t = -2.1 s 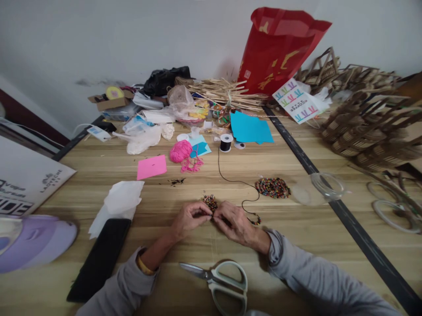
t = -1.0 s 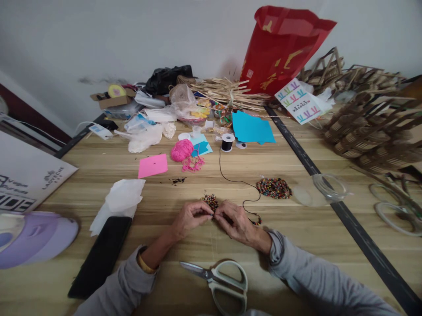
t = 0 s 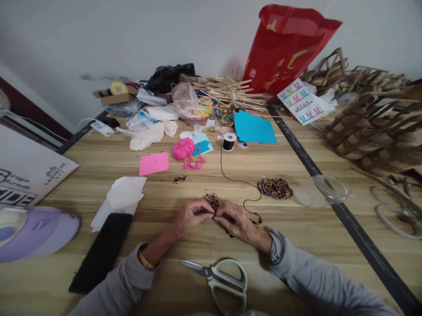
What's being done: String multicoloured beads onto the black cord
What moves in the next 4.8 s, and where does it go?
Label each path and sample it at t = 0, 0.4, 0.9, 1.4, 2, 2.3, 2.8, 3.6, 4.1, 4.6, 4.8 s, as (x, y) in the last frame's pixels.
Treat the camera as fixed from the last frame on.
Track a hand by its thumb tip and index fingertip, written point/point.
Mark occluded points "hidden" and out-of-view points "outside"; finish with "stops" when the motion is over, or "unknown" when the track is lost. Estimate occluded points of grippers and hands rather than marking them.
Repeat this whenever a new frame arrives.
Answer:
left hand: (215, 217)/(213, 215) (215, 217)/(214, 216) (214, 216)/(214, 214) (215, 217)/(212, 215) (214, 218)/(213, 219) (213, 216)/(212, 219) (206, 204)/(206, 206) (195, 203)/(198, 206) (197, 204)/(200, 206) (198, 203)/(200, 205) (203, 205)/(202, 205)
right hand: (216, 219)/(217, 221) (216, 219)/(217, 220) (218, 217)/(215, 218) (217, 218)/(215, 218) (219, 230)/(221, 227) (217, 219)/(215, 220) (219, 215)/(216, 216) (218, 215)/(217, 218) (218, 214)/(217, 217) stops

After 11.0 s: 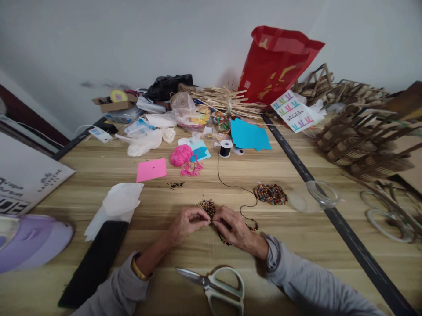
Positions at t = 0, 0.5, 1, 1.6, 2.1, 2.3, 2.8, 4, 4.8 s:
left hand: (210, 224)/(209, 223) (211, 224)/(209, 221) (211, 223)/(210, 222) (211, 224)/(211, 223) (211, 225)/(210, 223) (211, 224)/(210, 224) (210, 222)/(209, 222) (209, 220)/(208, 222) (205, 213)/(204, 215)

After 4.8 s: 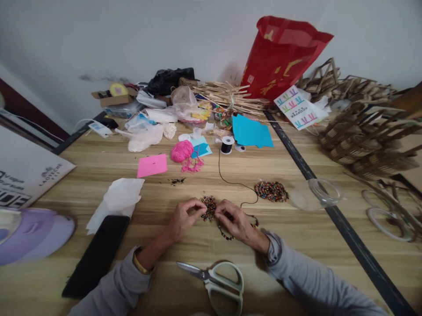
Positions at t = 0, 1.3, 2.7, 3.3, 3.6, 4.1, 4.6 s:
small bead: hidden hidden (200, 207) (209, 213) stops
left hand: (206, 209)/(205, 212) (197, 207)/(199, 209) (201, 208)/(201, 209) (210, 217)/(207, 215) stops

